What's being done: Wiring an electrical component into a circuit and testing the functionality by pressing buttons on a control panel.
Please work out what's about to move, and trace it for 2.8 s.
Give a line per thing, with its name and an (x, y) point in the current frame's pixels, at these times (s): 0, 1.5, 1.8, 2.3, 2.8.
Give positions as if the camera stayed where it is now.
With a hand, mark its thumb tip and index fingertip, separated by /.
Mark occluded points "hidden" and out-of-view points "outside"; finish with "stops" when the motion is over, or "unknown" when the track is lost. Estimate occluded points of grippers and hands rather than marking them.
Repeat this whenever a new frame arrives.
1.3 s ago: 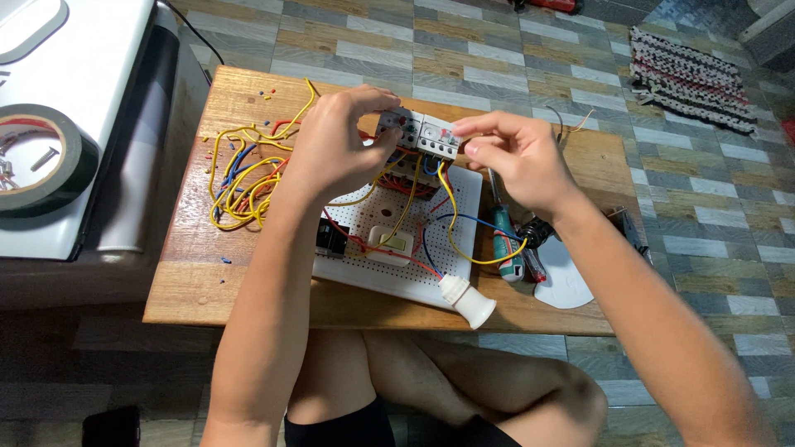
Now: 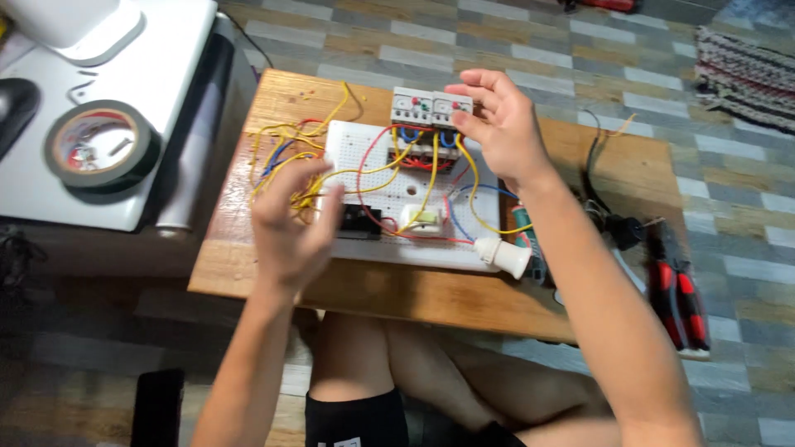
left hand: (337, 193)/(328, 167) (339, 217)/(342, 217) (335, 220)/(341, 214) (334, 220)/(342, 215) (375, 219)/(341, 211)
right hand: (457, 124)/(464, 79) (417, 238)/(427, 220) (419, 237)/(428, 212) (415, 243)/(416, 211) (409, 249)/(415, 219)

